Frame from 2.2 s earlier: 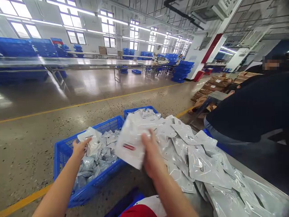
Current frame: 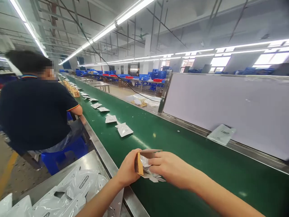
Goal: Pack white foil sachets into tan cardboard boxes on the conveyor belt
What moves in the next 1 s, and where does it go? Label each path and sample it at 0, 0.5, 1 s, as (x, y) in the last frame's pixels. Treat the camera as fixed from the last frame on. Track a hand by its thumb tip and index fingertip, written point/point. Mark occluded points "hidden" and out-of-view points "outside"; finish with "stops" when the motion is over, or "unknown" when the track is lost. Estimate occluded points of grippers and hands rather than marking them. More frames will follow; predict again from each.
tan cardboard box: (144, 163) (163, 174) (186, 186)
right hand: (158, 171)/(153, 174) (176, 194)/(177, 200) unknown

